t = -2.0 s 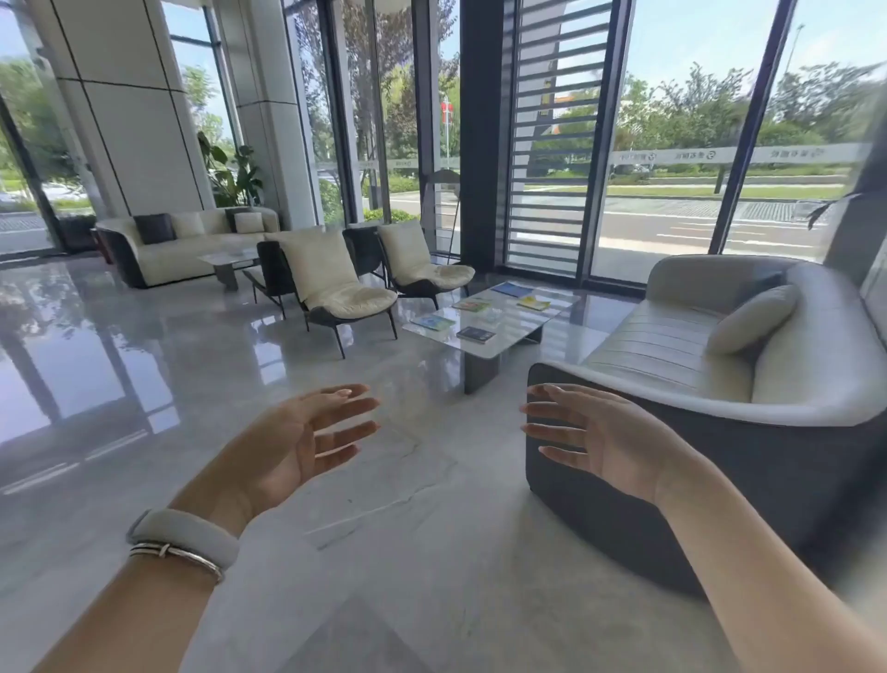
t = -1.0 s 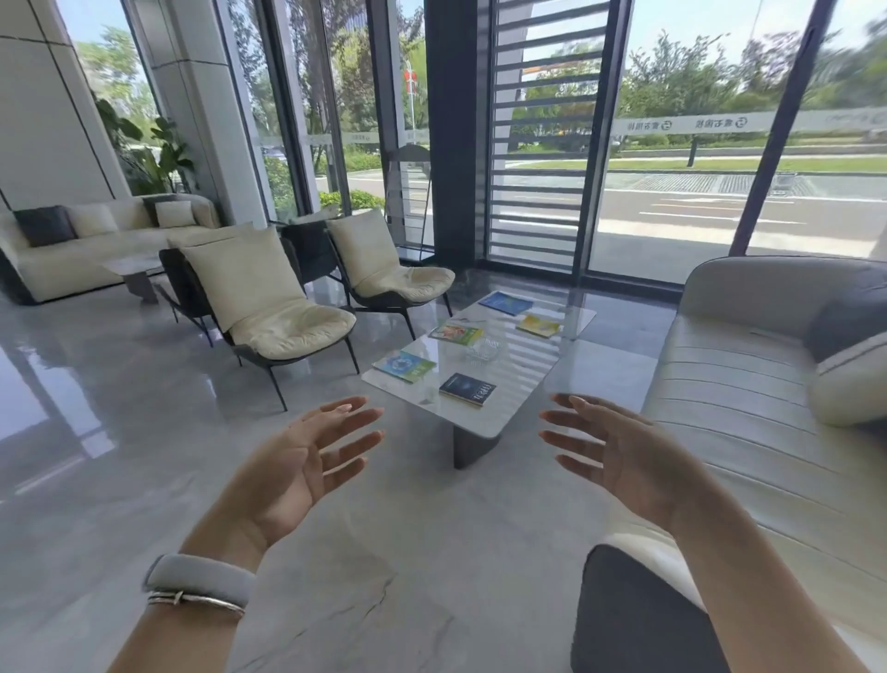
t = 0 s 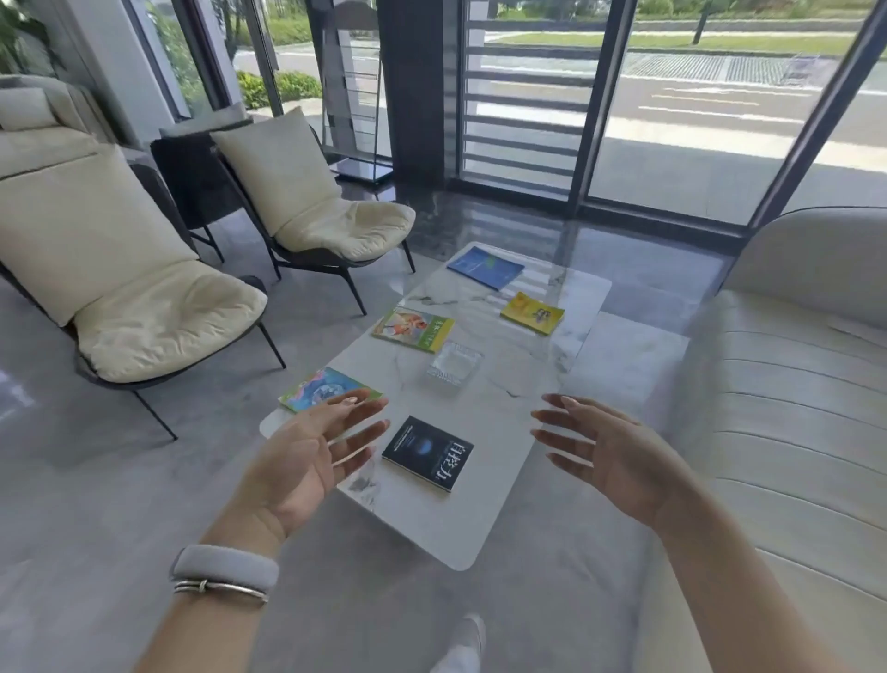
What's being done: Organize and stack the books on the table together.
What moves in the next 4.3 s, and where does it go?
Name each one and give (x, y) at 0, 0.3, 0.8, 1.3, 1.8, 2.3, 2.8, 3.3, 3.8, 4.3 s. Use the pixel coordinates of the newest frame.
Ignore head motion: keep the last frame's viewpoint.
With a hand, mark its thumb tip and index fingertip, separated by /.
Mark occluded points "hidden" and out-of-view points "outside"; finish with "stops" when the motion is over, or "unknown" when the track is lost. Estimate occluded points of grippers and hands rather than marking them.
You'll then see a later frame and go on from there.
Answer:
black paperback book: (427, 452) (427, 452) (427, 452) (427, 452) (427, 452) (430, 444) (481, 342) (533, 315) (534, 322) (528, 333)
left hand: (351, 402)/(369, 394) (387, 316)/(398, 308) (403, 292)/(410, 285) (418, 360)/(420, 356) (413, 448)/(403, 453) (411, 451)/(413, 452) (463, 345)/(463, 342) (524, 316)/(524, 307) (523, 318)/(511, 325) (511, 324)/(513, 322)
right hand: (564, 401)/(542, 398) (532, 306)/(517, 304) (501, 266)/(491, 266) (469, 317)/(463, 317) (438, 419)/(434, 424) (431, 422)/(439, 432) (484, 325)/(481, 322) (536, 300)/(531, 299) (537, 305)/(537, 306) (527, 314)/(530, 318)

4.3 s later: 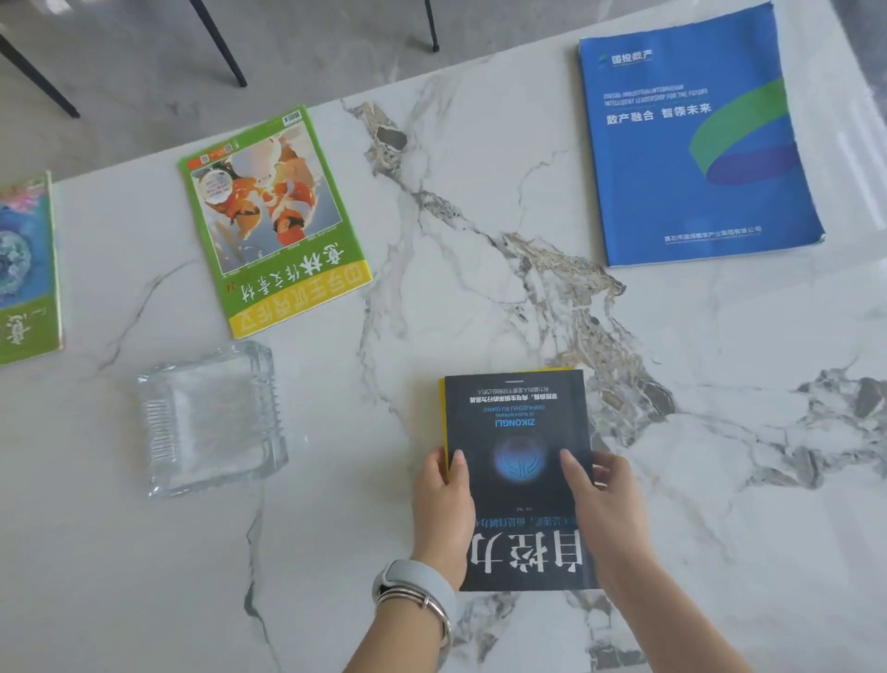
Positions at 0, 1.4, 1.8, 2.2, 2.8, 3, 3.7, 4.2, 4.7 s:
black paperback book: (520, 476) hidden hidden hidden (404, 462) stops
green magazine with blue swirl cover: (21, 271) (31, 276) (28, 273) (198, 221) (285, 223) (289, 226) (485, 189) (700, 148) (701, 144)
green magazine with orange figures cover: (274, 222) (274, 222) (274, 222) (274, 222) (274, 222) (312, 318) (488, 329) (710, 263) (709, 257)
left hand: (459, 446)/(473, 445) outside outside (123, 248)/(131, 252) (228, 261)/(223, 247) (224, 252)/(232, 252) (386, 195)/(392, 191) (626, 155)/(632, 148) (622, 161)/(605, 149)
right hand: (559, 449)/(574, 451) (45, 284)/(74, 273) (60, 274)/(54, 277) (236, 219)/(255, 200) (336, 223)/(359, 210) (342, 214)/(356, 226) (591, 182)/(583, 189) (816, 136)/(800, 132) (783, 148)/(785, 144)

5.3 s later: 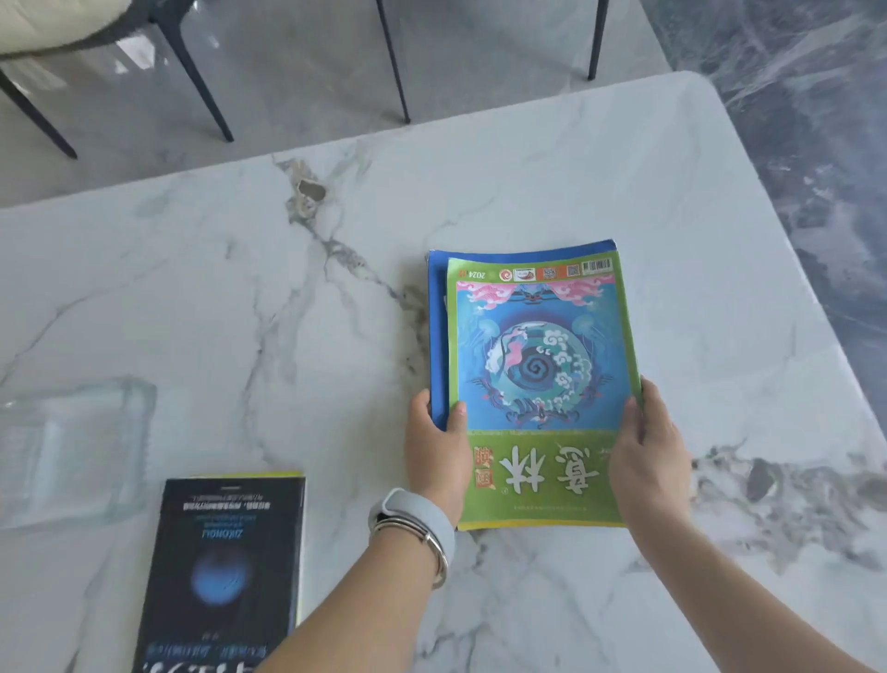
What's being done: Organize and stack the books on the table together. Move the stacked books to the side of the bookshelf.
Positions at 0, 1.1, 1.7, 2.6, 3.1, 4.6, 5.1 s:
black paperback book: (220, 590) (220, 590) (256, 611) (441, 609) (459, 644) hidden hidden
green magazine with blue swirl cover: (538, 389) (439, 630) (439, 630) (528, 561) (601, 599) hidden hidden
green magazine with orange figures cover: (534, 525) hidden hidden outside outside hidden outside
blue brochure: (438, 340) (342, 536) (342, 536) (352, 506) (362, 481) hidden hidden
left hand: (459, 402)/(440, 389) (156, 582)/(142, 552) (176, 587)/(208, 580) (405, 593)/(369, 574) (428, 609)/(391, 560) unknown
right hand: (633, 399)/(635, 371) (265, 614)/(311, 570) (316, 574)/(338, 574) (503, 591)/(567, 575) (542, 613)/outside unknown

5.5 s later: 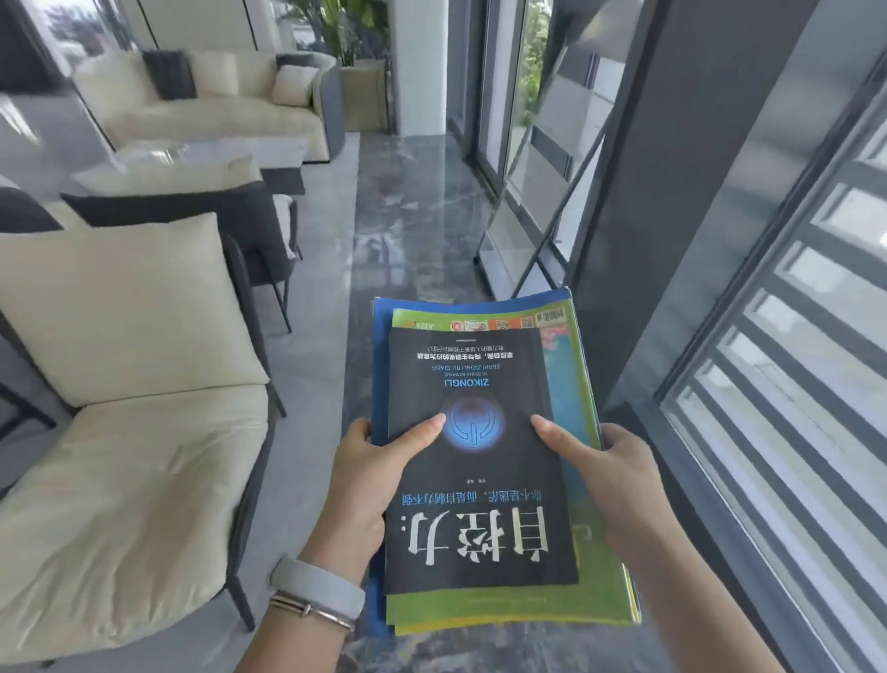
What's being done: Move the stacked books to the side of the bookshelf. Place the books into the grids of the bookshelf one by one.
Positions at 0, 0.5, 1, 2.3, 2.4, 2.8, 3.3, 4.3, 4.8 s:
black paperback book: (474, 452) (407, 238) (414, 161) (491, 85) (497, 80) (510, 79) (521, 72) (562, 67) (555, 87)
yellow cartoon book: hidden hidden hidden hidden hidden (505, 66) (508, 72) (510, 46) (510, 46)
green magazine with blue swirl cover: (565, 395) (446, 189) (439, 125) (510, 67) (516, 62) (524, 52) (535, 46) (520, 19) (519, 20)
green magazine with orange figures cover: (457, 626) (392, 289) hidden hidden hidden hidden hidden hidden hidden
blue brochure: (381, 375) (359, 209) (380, 142) (482, 77) (489, 73) (505, 70) (517, 64) (502, 41) (502, 39)
left hand: (444, 417)/(414, 417) (390, 207)/(376, 214) (402, 140)/(395, 147) (485, 79)/(488, 87) (491, 76)/(494, 81) (505, 70)/(508, 82) (512, 65)/(518, 73) (505, 39)/(510, 46) (504, 40)/(510, 47)
right hand: (531, 418)/(547, 430) (436, 217)/(448, 235) (431, 142)/(443, 152) (505, 77)/(516, 66) (511, 73)/(519, 62) (516, 66)/(523, 78) (532, 64)/(534, 70) (570, 62)/(577, 63) (562, 83)/(569, 85)

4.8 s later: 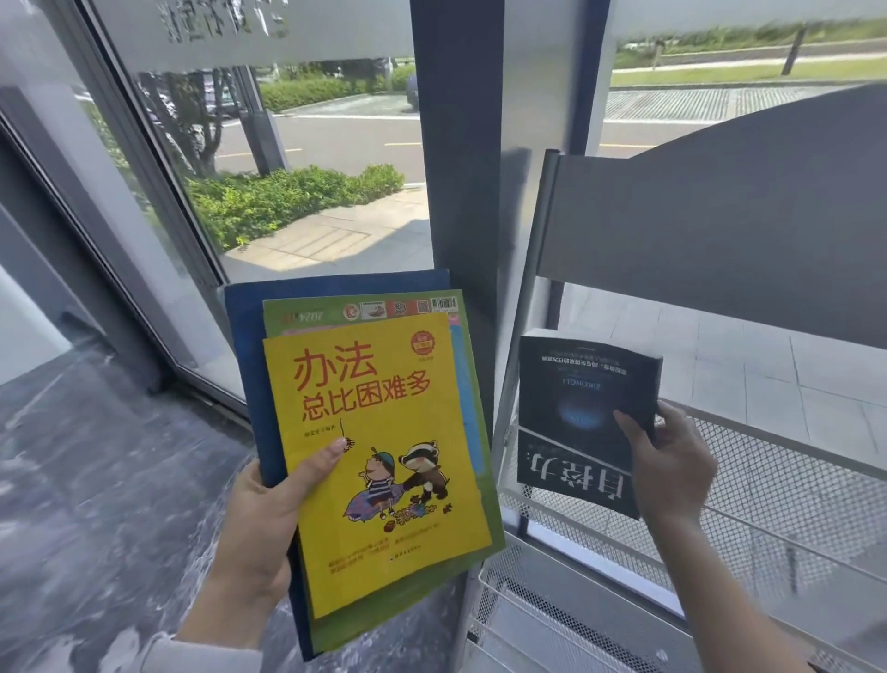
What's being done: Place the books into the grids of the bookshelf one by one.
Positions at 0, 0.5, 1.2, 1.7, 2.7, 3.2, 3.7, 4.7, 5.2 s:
black paperback book: (583, 422) (574, 448) (590, 450) stops
yellow cartoon book: (384, 458) (381, 459) (459, 510) outside (771, 422) (724, 458) (709, 501) (746, 489) (746, 489)
green magazine with blue swirl cover: (363, 309) (364, 310) (447, 338) (710, 474) (562, 623) (546, 600) (576, 610) outside outside
blue brochure: (254, 389) (249, 392) (319, 422) (686, 627) (465, 653) (448, 568) (482, 582) (722, 655) (805, 658)
left hand: (342, 483)/(347, 426) (335, 479)/(343, 427) (393, 568)/(418, 484) outside outside/(553, 628) (572, 629)/(548, 590) (611, 647)/(594, 612) outside outside
right hand: (620, 410)/(639, 400) (622, 433)/(636, 452) (495, 492)/(499, 482) outside outside (832, 471)/(818, 468) (819, 515)/(817, 517) outside outside

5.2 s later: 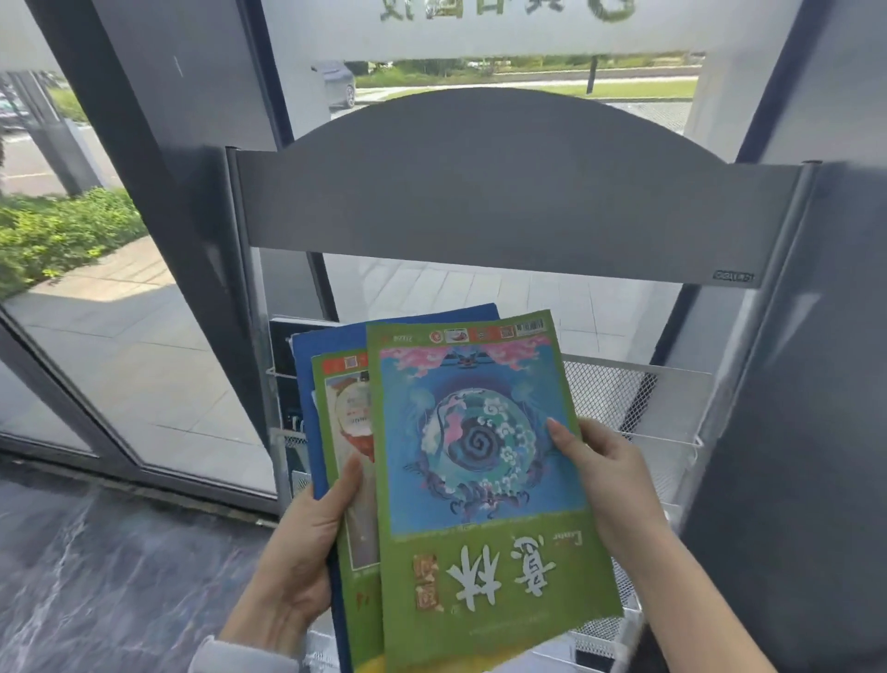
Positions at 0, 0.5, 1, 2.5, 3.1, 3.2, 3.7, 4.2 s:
green magazine with blue swirl cover: (485, 475) (591, 324) (555, 323) (572, 394) (572, 394) (572, 394) (572, 394) hidden
green magazine with orange figures cover: (353, 486) (410, 477) (446, 440) (449, 508) (262, 602) (260, 609) (308, 576) (330, 500)
blue brochure: (308, 416) (267, 420) (313, 386) (276, 467) (86, 591) (102, 586) (205, 598) (210, 590)
left hand: (366, 462)/(395, 462) (354, 456)/(352, 442) (417, 402)/(380, 402) (375, 494)/(373, 467) (123, 616)/(178, 592) (135, 605)/(176, 598) (197, 596)/(213, 590) (190, 595)/(201, 595)
right hand: (546, 422)/(540, 425) (667, 303)/(661, 286) (629, 305)/(617, 298) (523, 422)/(514, 407) (331, 519)/(327, 523) (330, 531)/(323, 540) (342, 541)/(343, 539) (357, 488)/(347, 490)

